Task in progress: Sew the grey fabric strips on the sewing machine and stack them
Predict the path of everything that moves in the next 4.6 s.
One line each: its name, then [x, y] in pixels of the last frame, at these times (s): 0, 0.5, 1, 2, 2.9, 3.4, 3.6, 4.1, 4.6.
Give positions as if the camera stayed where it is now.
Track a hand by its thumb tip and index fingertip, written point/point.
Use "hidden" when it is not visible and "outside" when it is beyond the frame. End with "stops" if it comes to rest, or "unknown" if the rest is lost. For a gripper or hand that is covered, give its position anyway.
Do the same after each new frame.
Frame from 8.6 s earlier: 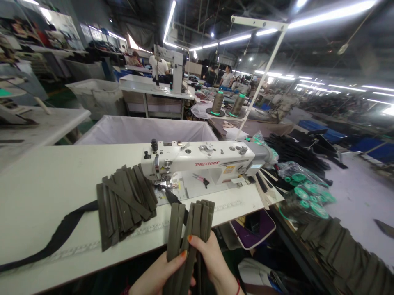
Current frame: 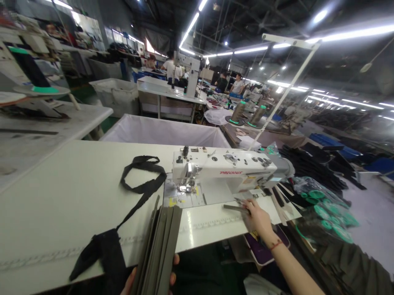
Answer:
large bundle of grey fabric strips: [147, 262] [164, 255] [161, 258] [158, 262] [164, 261] [156, 262] [159, 262] [163, 262] [159, 264]
small bunch of grey fabric strips: [235, 208] [185, 228] [190, 237] [191, 248] [185, 246] [195, 250] [192, 249] [188, 248] [196, 252]
right hand: [242, 209]/[238, 205] [171, 250]/[180, 247] [177, 248]/[181, 244] [185, 243]/[183, 245] [171, 257]/[174, 244] [184, 245]/[185, 245] [176, 249]/[181, 240] [177, 253]/[179, 246] [190, 240]/[188, 244]

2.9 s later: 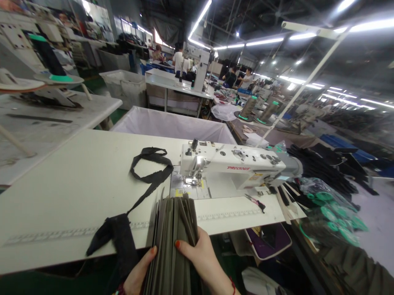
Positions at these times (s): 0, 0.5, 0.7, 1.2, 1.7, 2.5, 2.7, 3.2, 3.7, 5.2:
small bunch of grey fabric strips: [191, 234] [201, 238] [198, 237] [195, 236] [203, 240] [199, 239] [199, 239] [201, 241] [206, 240] [232, 193]
left hand: [158, 247]/[173, 246] [155, 244]/[172, 241] [159, 244]/[174, 247] [161, 248]/[174, 253] [164, 249]/[178, 242] [167, 247]/[176, 241] [167, 245]/[175, 240] [168, 245]/[176, 242] [164, 245]/[175, 243] [180, 241]/[183, 228]
right hand: [178, 243]/[180, 232] [191, 233]/[191, 234] [183, 235]/[187, 229] [183, 240]/[186, 234] [197, 229]/[194, 233] [182, 242]/[189, 229] [183, 241]/[190, 229] [189, 237]/[192, 226] [202, 232]/[195, 240] [179, 257]/[187, 239]

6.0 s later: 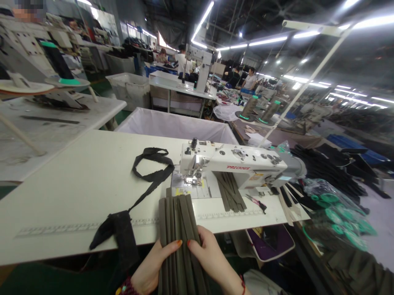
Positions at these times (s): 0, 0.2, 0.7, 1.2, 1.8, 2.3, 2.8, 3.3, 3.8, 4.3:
small bunch of grey fabric strips: hidden [197, 234] [198, 235] [201, 238] [199, 236] [201, 239] [200, 236] [203, 237] [207, 237] [210, 240]
left hand: [182, 240]/[187, 232] [183, 240]/[190, 235] [181, 241]/[183, 225] [182, 241]/[186, 232] [189, 245]/[190, 233] [186, 245]/[189, 236] [191, 248]/[193, 241] [191, 244]/[193, 239] [190, 243]/[192, 231] [190, 243]/[193, 229]
right hand: [190, 241]/[191, 241] [192, 236]/[191, 236] [186, 238]/[187, 233] [197, 230]/[194, 234] [184, 236]/[185, 226] [195, 230]/[192, 238] [185, 239]/[191, 231] [189, 237]/[195, 238] [194, 236]/[196, 234] [203, 234]/[201, 227]

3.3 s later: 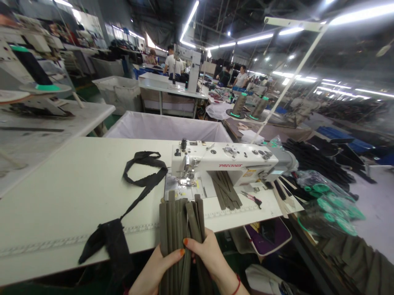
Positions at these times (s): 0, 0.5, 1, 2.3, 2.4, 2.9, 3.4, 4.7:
large bundle of grey fabric strips: [173, 244] [174, 244] [173, 245] [165, 241] [165, 241] [175, 240] stops
small bunch of grey fabric strips: [197, 238] [201, 238] [204, 241] [214, 193] [212, 192] [216, 192] stops
left hand: [185, 246]/[188, 241] [184, 245]/[187, 233] [184, 246]/[187, 231] [176, 255]/[175, 227] [174, 251]/[176, 229] [183, 245]/[186, 244] [181, 249]/[185, 237] [182, 243]/[184, 237]
right hand: [184, 239]/[190, 240] [189, 238]/[191, 236] [198, 235]/[196, 228] [206, 182]/[211, 170] [202, 189]/[207, 174] [190, 199]/[185, 188] [179, 235]/[182, 226] [188, 227]/[188, 226]

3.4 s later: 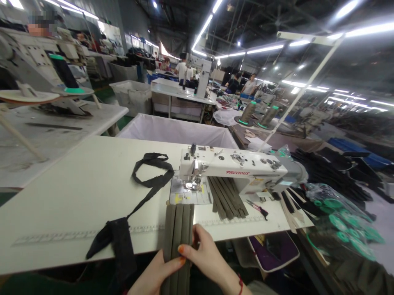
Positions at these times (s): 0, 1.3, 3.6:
large bundle of grey fabric strips: [178, 247] [178, 245] [224, 210]
small bunch of grey fabric strips: [233, 198] [233, 198] [226, 210]
small bunch of grey fabric strips: [222, 199] [222, 199] [222, 210]
left hand: [185, 255]/[189, 243] [187, 249]/[188, 243] [186, 264]/[190, 257]
right hand: [184, 239]/[187, 231] [193, 232]/[192, 231] [212, 185]/[213, 186]

